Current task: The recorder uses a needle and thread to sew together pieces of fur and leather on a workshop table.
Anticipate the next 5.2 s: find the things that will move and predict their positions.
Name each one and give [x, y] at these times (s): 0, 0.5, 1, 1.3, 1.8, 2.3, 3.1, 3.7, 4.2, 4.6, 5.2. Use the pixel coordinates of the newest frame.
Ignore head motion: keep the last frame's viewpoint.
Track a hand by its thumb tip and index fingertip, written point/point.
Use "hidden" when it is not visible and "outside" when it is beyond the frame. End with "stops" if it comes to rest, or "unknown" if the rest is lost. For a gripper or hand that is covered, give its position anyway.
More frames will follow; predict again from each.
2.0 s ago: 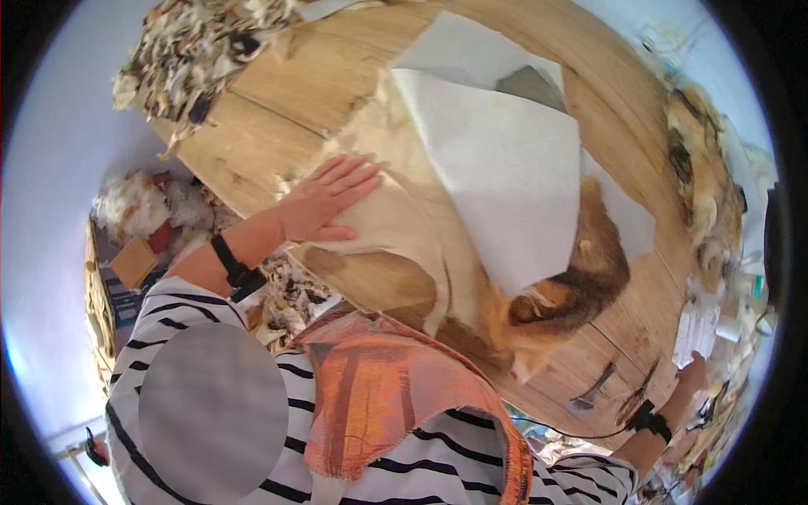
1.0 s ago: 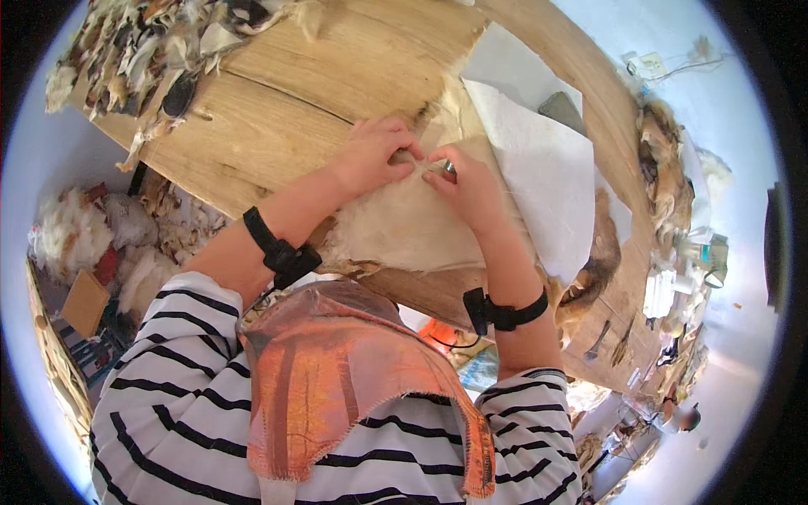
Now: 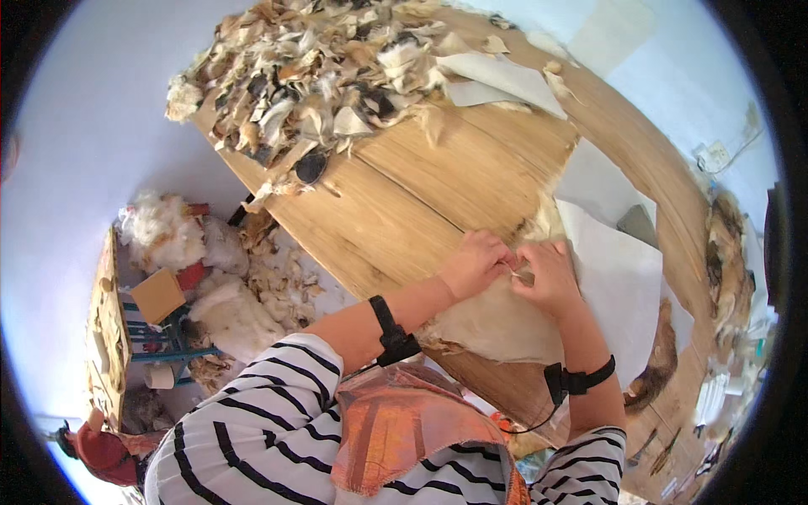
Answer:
large fur pelt with cream leather side: [511, 316] [502, 315] [523, 316] [530, 313] [511, 320] [497, 320] [510, 315] [499, 316] [524, 311] [527, 313] [537, 338]
needle with white thread: [516, 273] [512, 259] [603, 261] [566, 266] [514, 271] [501, 256] [512, 267] [500, 253] [590, 348] [571, 334] [558, 324]
left hand: [508, 271]/[508, 266] [505, 263]/[506, 258] [505, 267]/[505, 261] [506, 269]/[505, 264] [504, 269]/[506, 262] [497, 258]/[497, 253] [503, 265]/[502, 259] [500, 259]/[501, 252] [509, 271]/[514, 276] [495, 268]/[498, 273] [539, 319]/[556, 304]
right hand: [517, 280]/[522, 265] [518, 271]/[515, 262] [646, 249]/[641, 241] [613, 242]/[607, 237] [520, 274]/[525, 264] [511, 271]/[504, 265] [524, 268]/[526, 266] [510, 280]/[502, 271] [608, 401]/[602, 396] [649, 417]/[648, 412] [567, 337]/[572, 336]

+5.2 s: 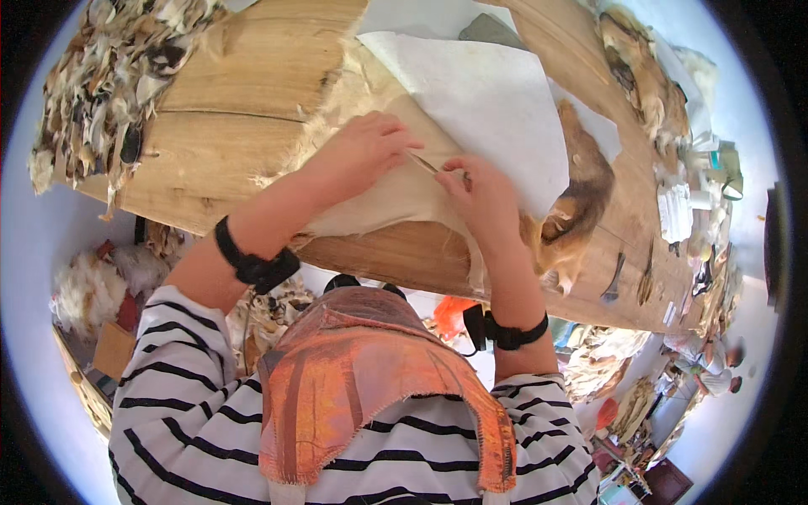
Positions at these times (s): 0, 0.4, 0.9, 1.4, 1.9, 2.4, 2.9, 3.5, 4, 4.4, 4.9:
large fur pelt with cream leather side: [407, 189] [407, 189] [410, 183] [411, 177] [404, 187] [396, 194] [427, 180] [439, 176] stops
needle with white thread: [425, 164] [418, 161] [419, 152] [420, 143] [415, 158] [391, 188] [357, 234] [392, 221] [433, 151] [371, 227] [399, 224]
left hand: [399, 168]/[411, 144] [404, 160]/[418, 145] [406, 155]/[406, 150] [404, 149]/[403, 146] [403, 154]/[405, 149] [392, 147]/[399, 142] [406, 157]/[404, 150] [417, 155]/[412, 148] [423, 158]/[423, 152] [413, 151]/[409, 148] [411, 150]/[411, 146]
right hand: [444, 174]/[453, 171] [433, 176]/[444, 167] [428, 165]/[435, 158] [430, 140]/[433, 137] [419, 164]/[422, 139] [412, 163]/[406, 157] [351, 286]/[348, 276] [405, 228]/[409, 221] [442, 161]/[443, 159] [382, 248]/[381, 246] [396, 277]/[400, 277]

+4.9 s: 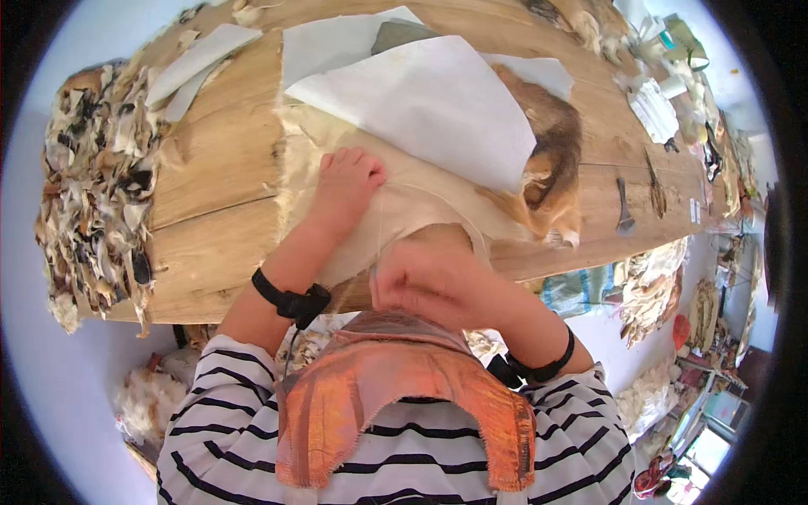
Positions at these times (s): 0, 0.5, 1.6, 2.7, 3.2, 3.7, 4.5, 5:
white paper pattern sheet: [423, 96] [423, 96] [382, 165] [329, 151] [329, 151] [329, 151] [378, 177] [404, 114]
flat grey stone: [400, 34] [400, 34] [400, 34] [401, 48] [416, 92] stops
needle with white thread: [377, 256] [387, 197] hidden hidden hidden hidden hidden hidden
left hand: [379, 179]/[378, 176] [347, 204]/[344, 208] [279, 197]/[283, 184] [370, 172]/[358, 129] [368, 172]/[343, 129] [367, 137]/[349, 99] [364, 166]/[372, 125] [351, 138]/[338, 95]
right hand: [392, 302]/[397, 300] [457, 187]/[450, 192] [605, 184]/[612, 182] [404, 72]/[402, 35] [447, 68]/[461, 48] [485, 51]/[495, 42] [379, 252]/[354, 237] [365, 260]/[345, 245]

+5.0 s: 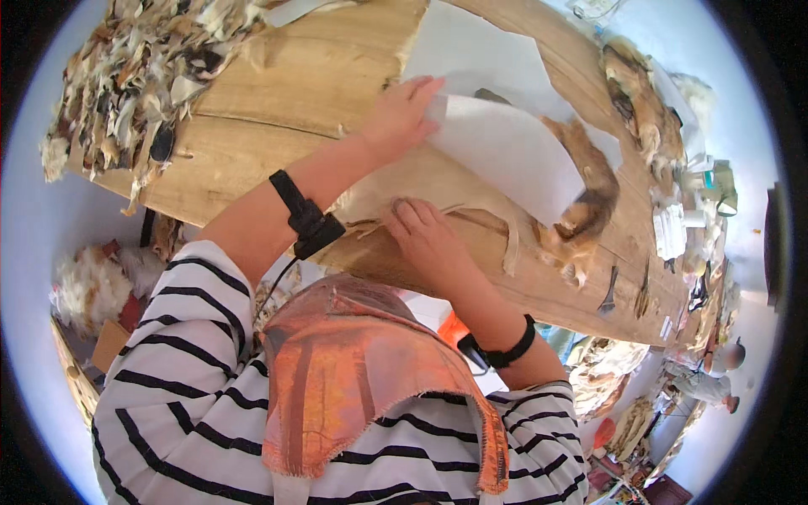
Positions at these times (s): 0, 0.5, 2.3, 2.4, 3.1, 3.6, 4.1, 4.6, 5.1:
white paper pattern sheet: [499, 133] hidden [465, 154] stops
large fur pelt with cream leather side: [461, 189] [461, 189] [569, 195] [570, 193] [564, 169] [571, 196] [574, 192] [572, 185] [572, 183]
dark metal half-moon knife: [609, 292] [609, 292] [617, 277] [617, 277] [541, 251] [393, 208] [385, 232] [390, 182] [394, 143]
right hand: [399, 237]/[387, 215] [381, 208]/[379, 201] [611, 277]/[618, 273] [611, 276]/[618, 273] [611, 219]/[605, 214] [389, 197]/[379, 193] [377, 224]/[372, 217] [383, 182]/[378, 177] [397, 150]/[392, 142]

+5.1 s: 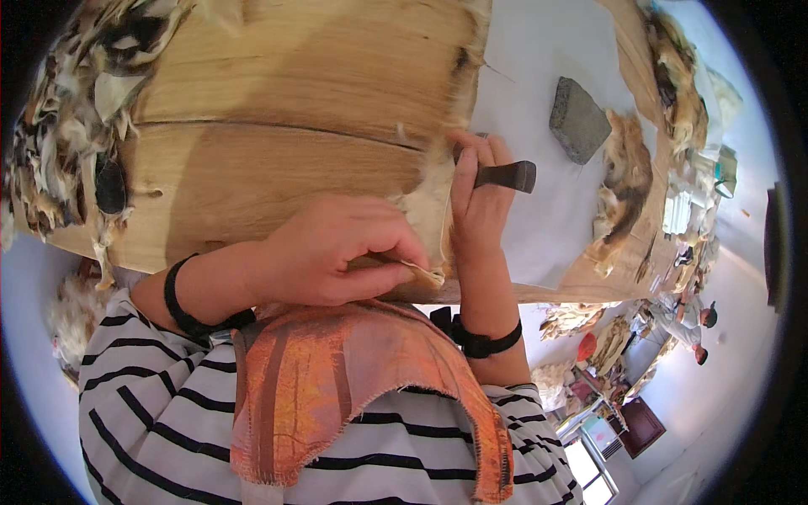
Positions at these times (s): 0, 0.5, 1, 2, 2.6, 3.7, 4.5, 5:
white paper pattern sheet: [540, 139] [540, 139] [540, 139] [540, 139] [540, 139] [519, 103] [612, 84] [589, 73]
large fur pelt with cream leather side: [622, 187] [620, 194] [620, 194] [601, 191] [622, 187] [597, 229] [557, 174] [557, 174]
flat grey stone: [578, 121] [578, 121] [578, 121] [578, 121] [560, 75] [559, 31] hidden hidden
dark metal half-moon knife: [492, 174] [535, 182] [628, 255] [626, 279] [626, 279] hidden [663, 295] [732, 245]
small strip of tan fur: [427, 227] [361, 172] [276, 292] hidden hidden hidden hidden hidden
left hand: [395, 277]/[407, 266] [293, 156]/[301, 131] [246, 259]/[241, 248] [451, 105]/[464, 70] [481, 124]/[492, 79] [356, 240]/[353, 216] [688, 150]/[651, 70] [681, 402]/[686, 397]
right hand: [467, 150]/[457, 136] [523, 146]/[494, 144] [621, 239]/[627, 237] [615, 180]/[624, 170] [538, 102]/[555, 66] [607, 250]/[615, 248] [653, 291]/[659, 278] [730, 226]/[732, 213]

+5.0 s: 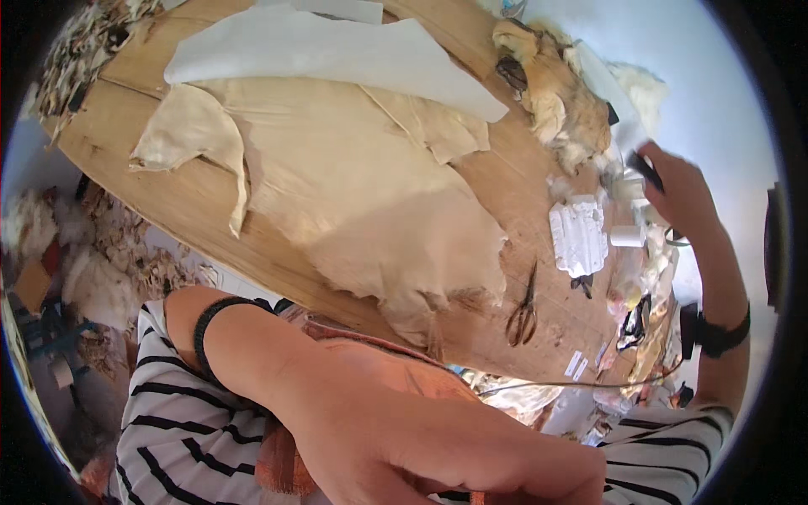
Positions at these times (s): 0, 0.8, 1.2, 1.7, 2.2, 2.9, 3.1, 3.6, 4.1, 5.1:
large fur pelt with cream leather side: [347, 177] [343, 170] [351, 174] [349, 165] [364, 186] [368, 184] [365, 192] [376, 186] [363, 179] [338, 181]
dark metal half-moon knife: [646, 170] [486, 123] [463, 130] [477, 143] [474, 135] [472, 140] [482, 132] [474, 151] [478, 162] [409, 150]
left hand: outside [427, 165]/[424, 175] [431, 167]/[428, 181] [427, 162]/[429, 170] [468, 241]/[460, 219] [462, 214]/[463, 202] [461, 229]/[464, 206] [448, 221]/[454, 203] [443, 203]/[444, 191] [466, 210]/[471, 192]
right hand: [652, 182]/[647, 157] [452, 113]/[436, 125] [429, 134]/[413, 141] [442, 151]/[428, 154] [450, 127]/[427, 138] [443, 134]/[429, 146] [455, 126]/[444, 141] [445, 154]/[431, 159] [451, 176]/[438, 171] [407, 151]/[392, 154]

